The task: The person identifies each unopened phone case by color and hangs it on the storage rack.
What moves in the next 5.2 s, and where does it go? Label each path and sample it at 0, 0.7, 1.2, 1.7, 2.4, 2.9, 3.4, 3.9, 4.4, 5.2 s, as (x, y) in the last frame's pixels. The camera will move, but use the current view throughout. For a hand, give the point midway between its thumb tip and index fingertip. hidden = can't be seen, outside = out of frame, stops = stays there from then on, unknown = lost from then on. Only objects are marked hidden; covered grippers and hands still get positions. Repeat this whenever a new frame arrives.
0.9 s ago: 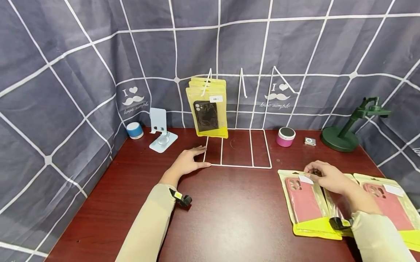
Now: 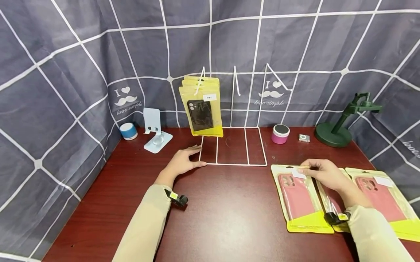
pink phone case in yellow pouch: (299, 198) (295, 188) (278, 165) (260, 147) (242, 128) (242, 122) (244, 123) (243, 117) (239, 109) (237, 107)
right hand: (302, 171) (303, 159) (296, 141) (278, 126) (255, 101) (256, 94) (257, 94) (257, 90) (256, 85) (258, 86)

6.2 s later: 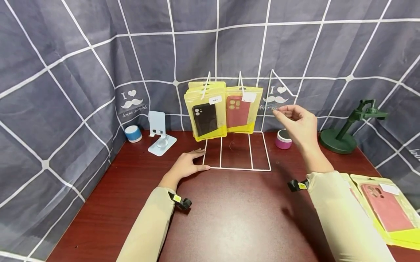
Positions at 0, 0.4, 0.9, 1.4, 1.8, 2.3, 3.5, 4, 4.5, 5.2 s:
pink phone case in yellow pouch: (351, 205) (351, 205) (351, 205) (346, 204) (337, 205) (332, 209) hidden (319, 189) (283, 150) (258, 132)
right hand: (279, 111) (294, 120) (334, 162) (341, 179) (334, 176) (331, 181) unknown

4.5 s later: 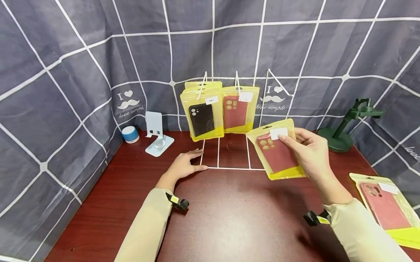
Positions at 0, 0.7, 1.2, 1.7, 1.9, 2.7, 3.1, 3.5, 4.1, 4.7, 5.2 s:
pink phone case in yellow pouch: (279, 150) (254, 132) (252, 127) (248, 123) (247, 122) (242, 115) (241, 113) stops
pink phone case in yellow pouch: (387, 208) (387, 208) (387, 208) (387, 208) (387, 208) (387, 208) (387, 208) (387, 208) (387, 208) (387, 208) (375, 205)
right hand: (285, 134) (258, 114) (256, 109) (254, 108) (253, 107) (252, 102) (252, 102) (258, 104) (283, 127) (350, 162) (363, 169)

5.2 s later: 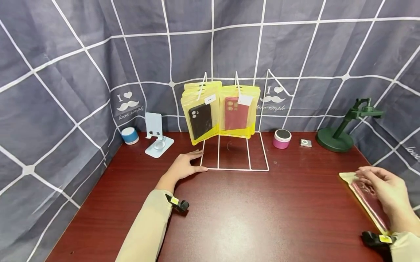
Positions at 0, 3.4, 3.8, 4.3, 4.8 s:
pink phone case in yellow pouch: (377, 205) (334, 174) (304, 160) (264, 137) (250, 132)
right hand: (364, 169) (343, 155) (310, 141) (269, 120) (254, 113)

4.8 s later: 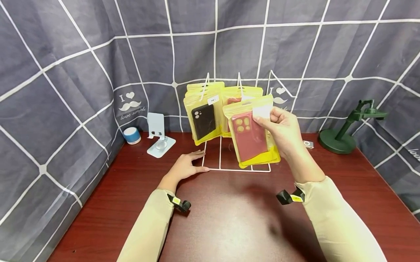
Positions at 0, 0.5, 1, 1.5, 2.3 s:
pink phone case in yellow pouch: (252, 132) (249, 130) (244, 123) (243, 119) (242, 118)
right hand: (257, 114) (253, 114) (251, 108) (250, 106) unknown

